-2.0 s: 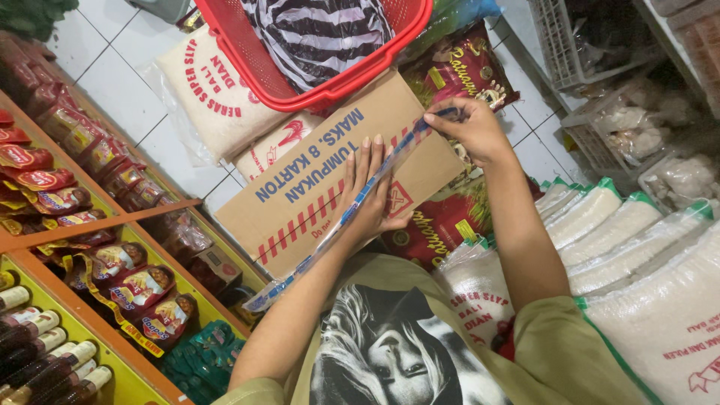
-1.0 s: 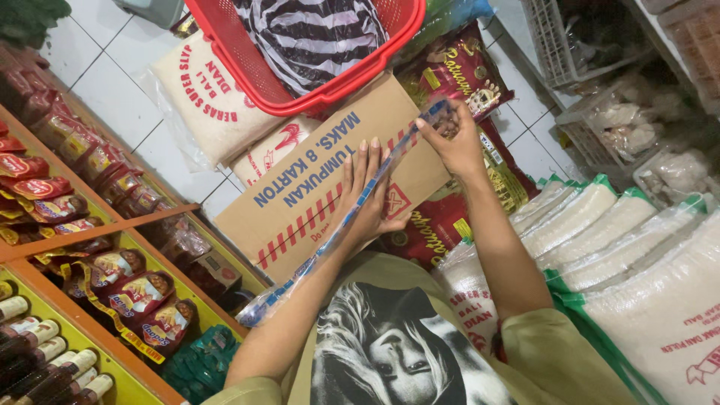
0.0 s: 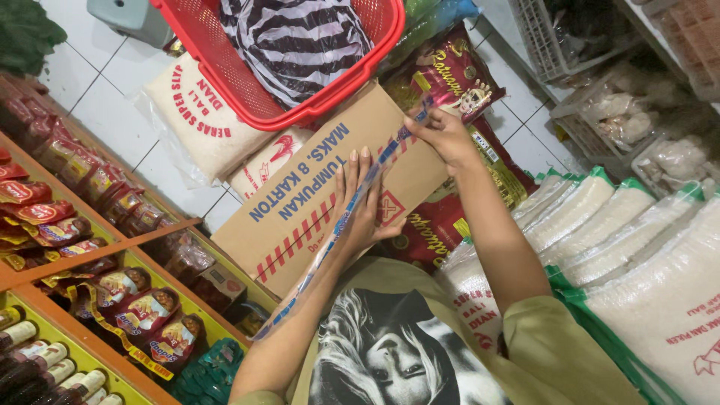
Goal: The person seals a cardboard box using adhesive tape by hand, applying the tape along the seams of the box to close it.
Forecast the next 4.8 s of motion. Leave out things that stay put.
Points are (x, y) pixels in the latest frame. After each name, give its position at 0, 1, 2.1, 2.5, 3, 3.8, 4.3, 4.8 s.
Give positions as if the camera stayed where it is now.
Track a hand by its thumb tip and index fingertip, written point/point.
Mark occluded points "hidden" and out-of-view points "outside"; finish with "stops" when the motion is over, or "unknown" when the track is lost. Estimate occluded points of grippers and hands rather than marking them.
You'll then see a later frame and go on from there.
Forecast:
clear tape strip with blue print: (343, 220) (333, 237) (346, 227) (350, 230) (353, 235) (362, 236) (362, 232) (366, 230)
left hand: (402, 226)/(374, 163) (403, 221)/(374, 164) (409, 225)/(379, 162) (412, 229)/(378, 161) stops
right hand: (408, 124)/(409, 115) (402, 119)/(409, 118) (395, 190)/(402, 132) (399, 173)/(404, 128) (402, 172)/(401, 135) (404, 158)/(397, 146) (403, 169)/(404, 136) (398, 179)/(393, 147)

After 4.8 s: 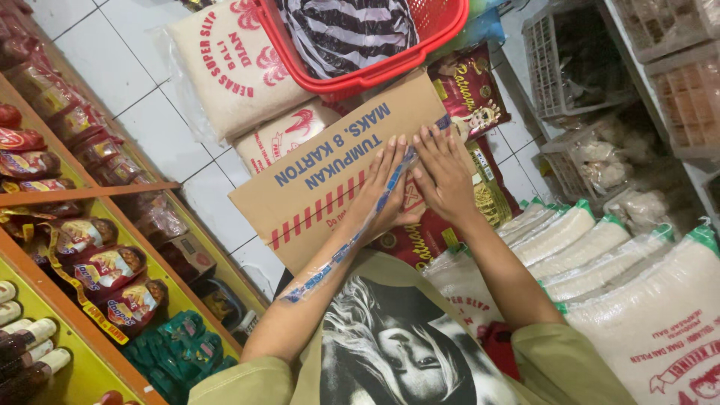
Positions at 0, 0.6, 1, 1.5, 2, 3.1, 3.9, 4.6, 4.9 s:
brown cardboard box: (347, 172) (347, 171) (347, 172) (353, 170) (357, 174) stops
clear tape strip with blue print: (375, 214) (375, 220) (377, 214) (382, 212) (377, 210) (379, 216) (378, 209) (385, 207) (389, 208)
left hand: (418, 223)/(402, 150) (418, 218)/(400, 146) (418, 224)/(400, 145) (419, 221)/(400, 148) (399, 233)/(373, 166) (398, 233)/(369, 170) (375, 199)/(374, 169) (379, 203)/(374, 171) (382, 202)/(374, 171)
right hand: (416, 169)/(417, 138) (411, 156)/(423, 121) (417, 163)/(424, 126) (406, 175)/(412, 140) (405, 169)/(414, 143) (395, 184)/(427, 142) (411, 157)/(437, 111) (406, 159)/(430, 132) (410, 162)/(427, 132)

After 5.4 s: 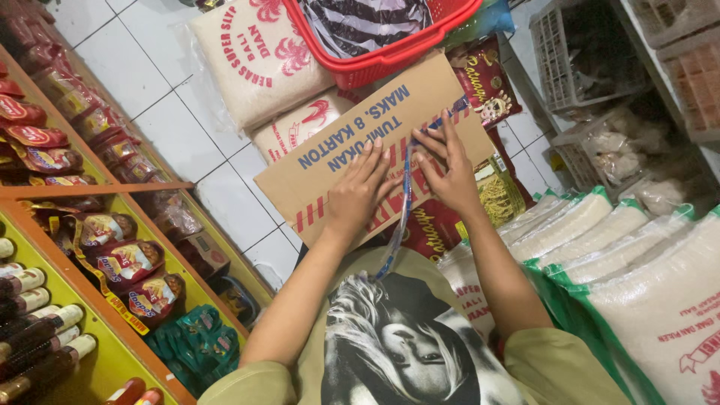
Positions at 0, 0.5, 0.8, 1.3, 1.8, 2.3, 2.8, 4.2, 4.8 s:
clear tape strip with blue print: (407, 183) (403, 181) (412, 180) (417, 175) (405, 165) (398, 164) (382, 163) stops
left hand: (396, 181)/(386, 152) (395, 177)/(386, 155) (394, 178)/(388, 156) (379, 167)/(387, 145) (388, 138)/(400, 118) (392, 197)/(378, 170) (367, 183)/(359, 176) (367, 181)/(362, 175) (378, 187)/(362, 168)
right hand: (420, 156)/(445, 113) (412, 161)/(425, 140) (408, 161)/(416, 141) (417, 157)/(415, 136) (420, 148)/(431, 124) (421, 145)/(429, 125) (418, 149)/(424, 133) (387, 179)/(376, 178) (381, 177)/(375, 175)

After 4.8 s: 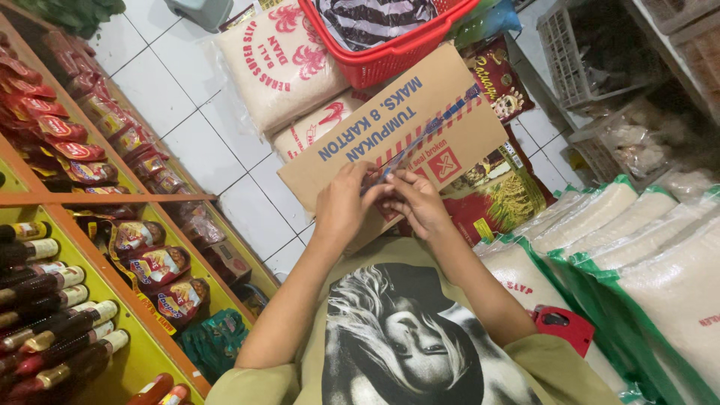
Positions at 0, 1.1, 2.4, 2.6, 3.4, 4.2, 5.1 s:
clear tape strip with blue print: (394, 162) (394, 162) (390, 166) (389, 164) (394, 165) (405, 152) (407, 154)
left hand: (389, 186)/(373, 169) (370, 175)/(364, 170) (368, 179)/(364, 176) (366, 177)/(363, 175) (363, 177)/(360, 176) (363, 180)/(361, 175) (366, 180)/(366, 176)
right hand: (393, 178)/(386, 177) (389, 177)/(382, 182) (397, 184)/(382, 133) (394, 185)/(374, 143) (395, 186)/(378, 140) (425, 166)/(442, 112) (420, 186)/(426, 134)

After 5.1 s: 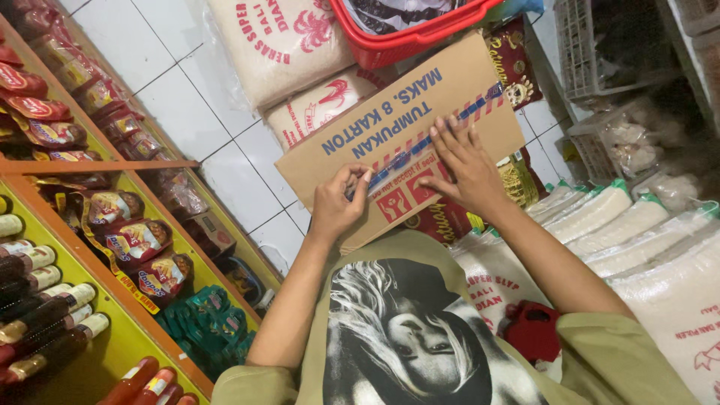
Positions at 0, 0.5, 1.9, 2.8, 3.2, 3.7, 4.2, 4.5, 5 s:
left hand: (367, 176)/(367, 171) (367, 176)/(366, 172) (367, 177)/(367, 172) (363, 205)/(349, 198) (349, 211)/(339, 206) (337, 209)/(329, 210) (346, 223)/(342, 215) (347, 223)/(337, 219) (349, 211)/(342, 212)
right hand: (422, 185)/(434, 130) (410, 182)/(431, 127) (396, 189)/(420, 138) (369, 207)/(381, 158) (367, 213)/(382, 157) (392, 196)/(432, 135) (396, 198)/(416, 144) (397, 200)/(413, 151) (397, 198)/(400, 158)

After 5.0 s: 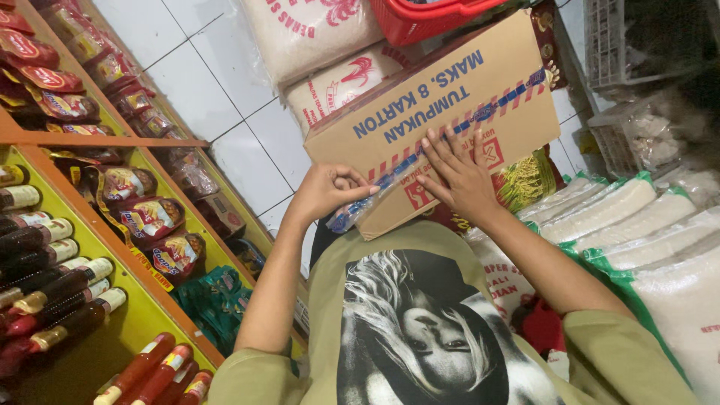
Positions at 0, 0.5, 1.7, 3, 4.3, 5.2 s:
brown cardboard box: (433, 123) (433, 123) (436, 122) (413, 129) (406, 116) (407, 115)
clear tape strip with blue print: (434, 143) (436, 139) (442, 138) (411, 149) (404, 126) (401, 127)
left hand: (373, 191)/(364, 192) (367, 191)/(359, 192) (373, 193)/(361, 196) (332, 197)/(327, 196) (318, 160)/(313, 154) (310, 157)/(305, 156)
right hand: (419, 180)/(424, 139) (406, 208)/(422, 138) (386, 220)/(382, 165) (347, 239)/(361, 170) (346, 205)/(347, 140) (341, 204)/(351, 137)

